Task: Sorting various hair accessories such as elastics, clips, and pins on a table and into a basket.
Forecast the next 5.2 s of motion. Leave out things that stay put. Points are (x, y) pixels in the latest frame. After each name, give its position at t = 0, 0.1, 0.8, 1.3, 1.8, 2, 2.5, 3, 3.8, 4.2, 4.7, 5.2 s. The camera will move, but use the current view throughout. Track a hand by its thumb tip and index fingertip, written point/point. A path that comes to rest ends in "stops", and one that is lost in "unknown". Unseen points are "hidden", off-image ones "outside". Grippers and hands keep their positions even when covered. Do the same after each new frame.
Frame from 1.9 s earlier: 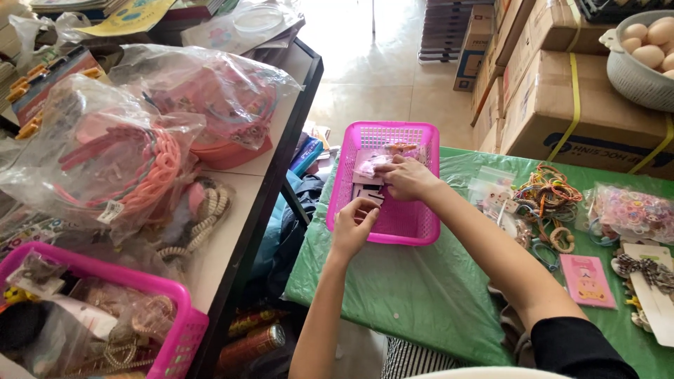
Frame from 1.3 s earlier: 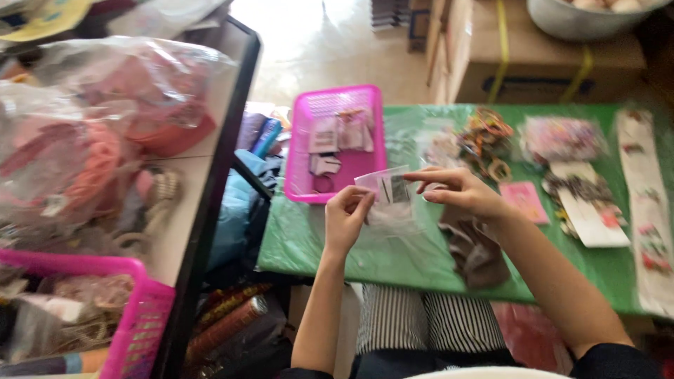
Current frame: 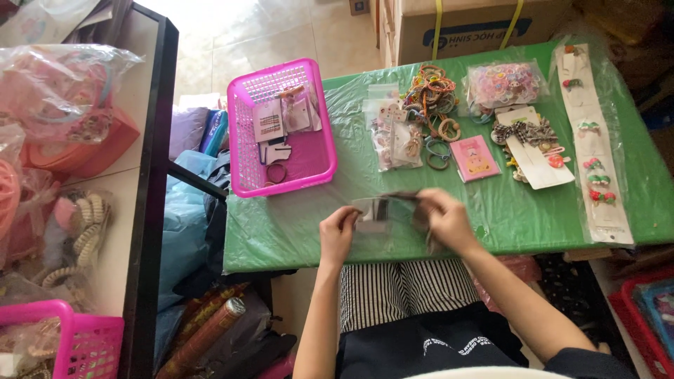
clear packet of black hairpins: (371, 214) (373, 203) (391, 224) (407, 205) (399, 202) (392, 206) stops
brown wiping cloth: (419, 211) (429, 195) (387, 199) (458, 194) (480, 209) (480, 209) (480, 209) (480, 209) (480, 209) (460, 195) (423, 199) (409, 211)
white card of pinkish hairpins: (269, 120) (269, 120) (269, 120) (269, 120) (269, 120) (269, 120) (269, 120) (265, 124) (319, 147) (429, 216) (428, 232) (436, 215)
left hand: (352, 211)/(355, 206) (355, 213)/(359, 206) (383, 237)/(386, 235) (383, 222)/(390, 215) (372, 209)/(383, 200) (324, 174)/(325, 163) (287, 151)/(289, 141) (292, 153)/(293, 148) (321, 170)/(324, 174) (413, 227)/(414, 232) (418, 236)/(415, 241) (412, 236)/(416, 235)
right hand: (426, 206)/(418, 195) (438, 187)/(436, 178) (402, 216)/(393, 208) (471, 202)/(465, 194) (428, 202)/(425, 187) (369, 177)/(363, 165) (290, 144)/(293, 133) (284, 136)/(294, 132) (358, 159)/(356, 160) (466, 216)/(462, 205) (429, 221)/(425, 213) (422, 239)/(416, 224)

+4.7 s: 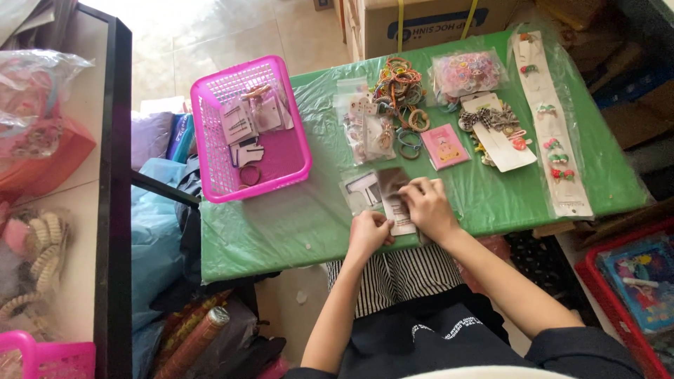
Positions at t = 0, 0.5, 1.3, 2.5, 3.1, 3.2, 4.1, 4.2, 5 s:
brown wiping cloth: (394, 183) (381, 196) (451, 207) (457, 190) stops
white card of pinkish hairpins: (398, 214) (405, 196) (428, 202) (410, 202) (360, 191) (352, 194) stops
left hand: (392, 220)/(390, 225) (386, 221)/(390, 219) (402, 219)/(405, 201) (401, 235)/(400, 214) (365, 198)/(368, 194) (358, 201)/(354, 194) (264, 150)/(257, 143) (261, 148)/(255, 140) (272, 152)/(261, 137)
right hand: (401, 204)/(396, 197) (395, 222)/(387, 207) (438, 205)/(446, 192) (429, 203)/(432, 188) (375, 219)/(371, 206) (366, 229)/(363, 215) (295, 157)/(293, 148) (269, 144)/(263, 141) (256, 131)/(260, 122)

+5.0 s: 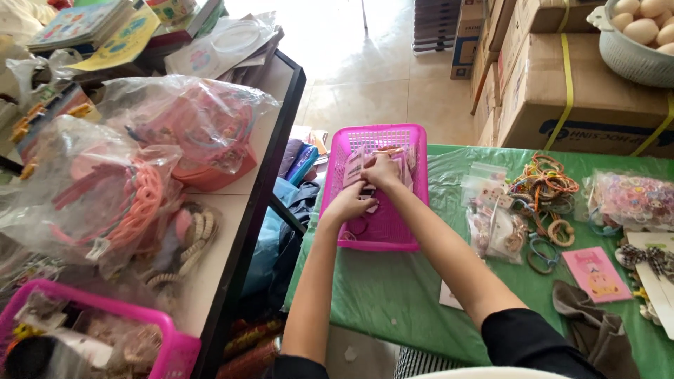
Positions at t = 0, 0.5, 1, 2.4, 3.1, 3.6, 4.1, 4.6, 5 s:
brown wiping cloth: (593, 326) (593, 326) (575, 320) (562, 329) (505, 267) (531, 285) (523, 289) (560, 312) (593, 333)
white card of multicolored hairpins: (356, 171) (455, 247) (515, 304) (542, 298) (502, 295) (504, 297) (492, 288) (510, 293) (497, 281)
left hand: (376, 202)/(367, 184) (433, 254)/(427, 237) (496, 306)/(487, 303) (522, 306)/(509, 283) (492, 303)/(489, 293) (487, 303)/(484, 292) (471, 295)/(475, 286) (479, 301)/(479, 295) (485, 311)/(482, 286)
right hand: (363, 175)/(368, 167) (488, 268)/(482, 255) (567, 317)/(576, 294) (566, 309)/(565, 290) (535, 288)/(517, 271) (561, 326)/(537, 300) (533, 293)/(534, 276) (525, 348)/(515, 320) (504, 308)/(515, 287)

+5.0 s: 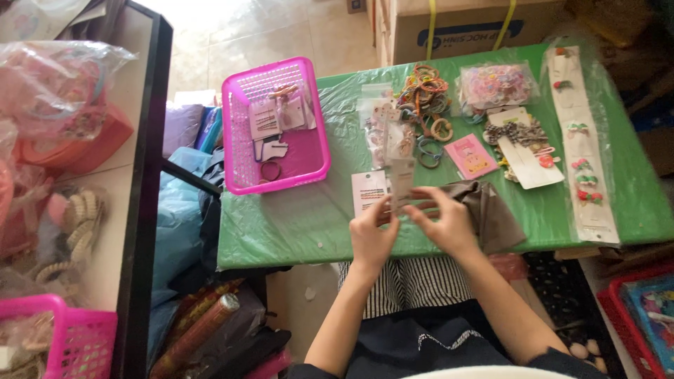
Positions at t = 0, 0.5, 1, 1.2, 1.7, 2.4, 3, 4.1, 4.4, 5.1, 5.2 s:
brown wiping cloth: (487, 214) (487, 214) (487, 214) (487, 214) (487, 214) (487, 214) (487, 214) (458, 196) (452, 199) (431, 203) (437, 215)
white card of multicolored hairpins: (400, 185) (375, 192) (374, 194) (367, 193) (370, 188) stops
white card of brownish hairpins: (264, 119) (264, 119) (264, 119) (264, 119) (264, 119) (259, 119) (333, 152) (417, 198) (417, 192) (425, 191) (426, 193)
left hand: (397, 214)/(391, 195) (375, 224)/(357, 194) (369, 218)/(357, 198) (347, 207)/(342, 196) (281, 158)/(277, 152) (280, 160)/(274, 155) (331, 176)/(330, 168) (407, 227)/(407, 215) (407, 228)/(406, 215) (412, 236)/(411, 217) (407, 231)/(407, 215)
right hand: (412, 208)/(419, 188) (388, 192)/(392, 186) (386, 194)/(390, 179) (362, 174)/(368, 167) (290, 136)/(296, 133) (281, 133)/(293, 133) (375, 172)/(376, 177) (425, 195)/(414, 183) (421, 200)/(411, 191) (415, 216)/(416, 196) (415, 224)/(410, 204)

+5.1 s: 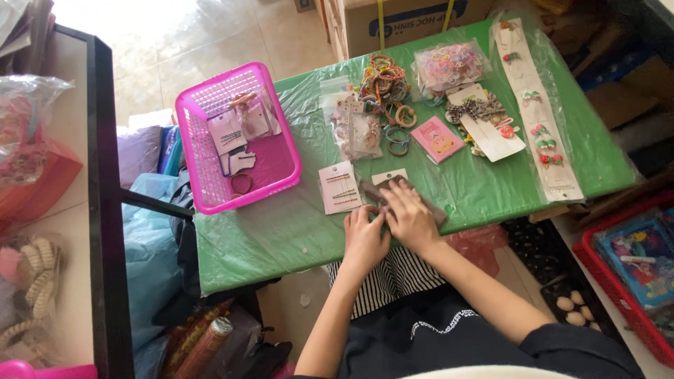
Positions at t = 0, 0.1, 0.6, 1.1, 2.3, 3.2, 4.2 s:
brown wiping cloth: (400, 196) (408, 206) (416, 217) (467, 184) (480, 185) stops
white card of brownish hairpins: (391, 185) (391, 187) (394, 187) (396, 197) (339, 193) (336, 187) (336, 187)
left hand: (387, 232)/(383, 213) (381, 227)/(379, 211) (405, 190)/(388, 194) (396, 207)/(380, 186) (345, 221)/(319, 206) (235, 160)/(232, 159) (241, 161)/(227, 153)
right hand: (387, 211)/(384, 191) (388, 219)/(380, 200) (388, 236)/(381, 226) (450, 186)/(445, 177) (357, 188)/(358, 187) (255, 151)/(252, 148) (239, 137)/(248, 135)

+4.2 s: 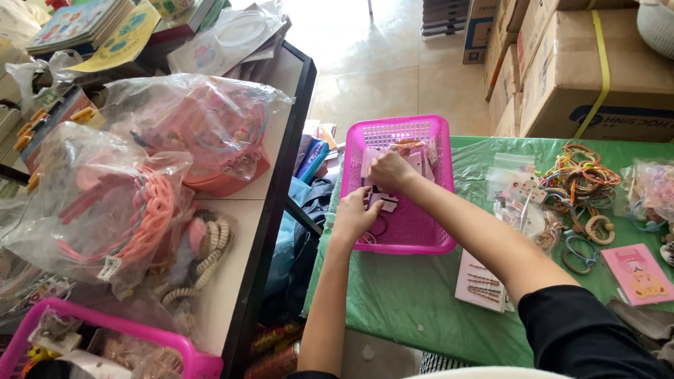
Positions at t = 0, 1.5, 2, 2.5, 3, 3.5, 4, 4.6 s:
brown wiping cloth: (648, 328) (561, 280) (546, 260) (518, 282) (556, 312) (553, 296) (586, 335) (560, 311)
white card of dark hairpins: (373, 163) (564, 317) (555, 312) (552, 326) (569, 299) (572, 331) (572, 323) (562, 315)
left hand: (381, 202)/(368, 187) (536, 332)/(532, 311) (531, 336)/(525, 311) (545, 341)/(531, 319) (583, 308)/(552, 300) (566, 313)/(555, 302) (567, 335)/(551, 298) (550, 342)/(543, 304)
right hand: (376, 171)/(385, 172) (601, 318)/(602, 304) (578, 284)/(575, 274) (536, 319)/(538, 309) (532, 345)/(531, 338) (612, 328)/(609, 319) (645, 365)/(639, 353) (590, 304)/(576, 301)

